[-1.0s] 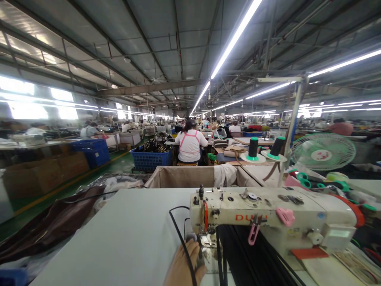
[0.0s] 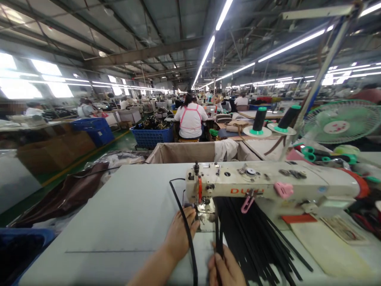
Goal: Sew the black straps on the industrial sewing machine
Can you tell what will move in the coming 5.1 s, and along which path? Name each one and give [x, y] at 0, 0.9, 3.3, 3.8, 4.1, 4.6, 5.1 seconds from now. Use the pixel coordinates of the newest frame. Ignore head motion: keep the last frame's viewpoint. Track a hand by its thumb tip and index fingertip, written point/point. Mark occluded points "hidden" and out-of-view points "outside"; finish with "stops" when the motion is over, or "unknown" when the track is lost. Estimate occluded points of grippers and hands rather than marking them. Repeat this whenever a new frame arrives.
long chain of black straps: [188, 232] [192, 241] hidden hidden hidden [179, 240] [189, 239]
black strap: [217, 242] [216, 253] [200, 247] [200, 244] [198, 240] [199, 255] [199, 238]
black strap: [221, 245] [220, 256] [210, 269] [209, 268] [210, 266] [220, 267] hidden
right hand: [212, 250]/[210, 244] [212, 249]/[212, 246] [199, 262]/[204, 254] [200, 258]/[204, 255] [200, 255]/[203, 257] [213, 259]/[210, 257] [224, 242]/[234, 233]

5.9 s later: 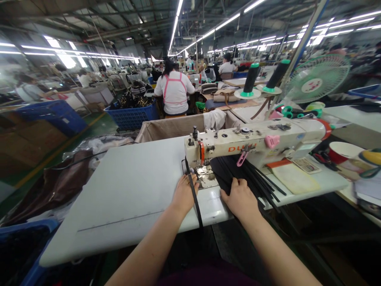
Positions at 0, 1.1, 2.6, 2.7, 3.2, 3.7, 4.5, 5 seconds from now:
bundle of black straps: hidden hidden [223, 175] [222, 175] [221, 174] [222, 175] [234, 192] [232, 211]
right hand: [225, 188]/[234, 180] [228, 185]/[232, 182] [223, 182]/[231, 175] [223, 182]/[229, 176] [224, 181]/[229, 180] [224, 183]/[227, 182] [224, 180]/[224, 184] [228, 197]/[224, 203]

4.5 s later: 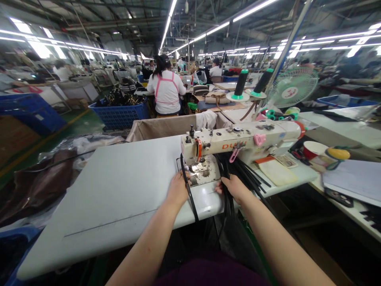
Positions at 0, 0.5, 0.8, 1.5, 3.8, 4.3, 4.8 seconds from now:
bundle of black straps: [226, 187] [226, 204] [230, 216] [228, 211] [215, 199] stops
right hand: [217, 176]/[218, 180] [221, 192]/[218, 197] [230, 203]/[219, 210] [221, 215]/[222, 212] [203, 202]/[208, 203] stops

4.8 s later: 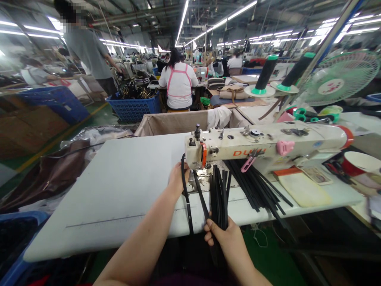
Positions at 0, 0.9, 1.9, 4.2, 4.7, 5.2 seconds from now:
long chain of black straps: [187, 199] [192, 201] [194, 196] [186, 197] [195, 196] [193, 196]
bundle of black straps: [220, 211] [224, 220] [223, 220] hidden hidden [224, 211]
black strap: [204, 205] [198, 190] hidden hidden hidden hidden
black strap: hidden hidden [213, 214] [202, 200] [203, 204] [199, 185]
left hand: [189, 169]/[192, 168] [196, 182]/[198, 178] [198, 184]/[199, 179] [187, 164]/[190, 159] [200, 185]/[201, 175] [198, 184]/[198, 176]
right hand: [205, 215]/[212, 215] [217, 219]/[215, 220] [216, 221]/[217, 227] unknown

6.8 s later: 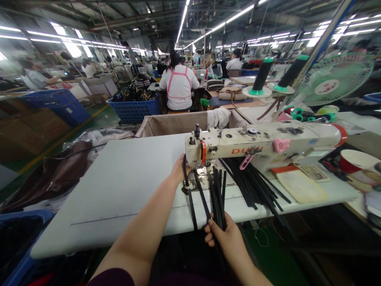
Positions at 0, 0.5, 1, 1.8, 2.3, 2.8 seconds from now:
long chain of black straps: hidden [190, 199] [187, 193] [193, 195] [195, 189] [195, 194]
bundle of black straps: [219, 211] [218, 210] [219, 211] [228, 218] stops
black strap: [204, 203] [204, 201] [203, 201] [201, 194] [197, 180] hidden
right hand: [207, 215]/[212, 216] [206, 213]/[213, 215] [207, 212]/[213, 215] [220, 217]/[219, 217] [218, 219]/[220, 222] [214, 220]/[217, 220]

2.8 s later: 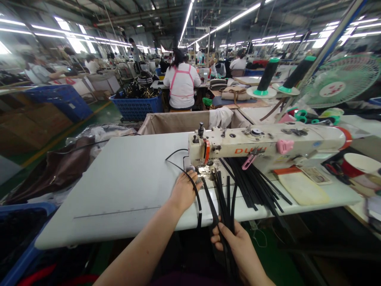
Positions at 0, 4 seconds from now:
bundle of black straps: [227, 218] [228, 208]

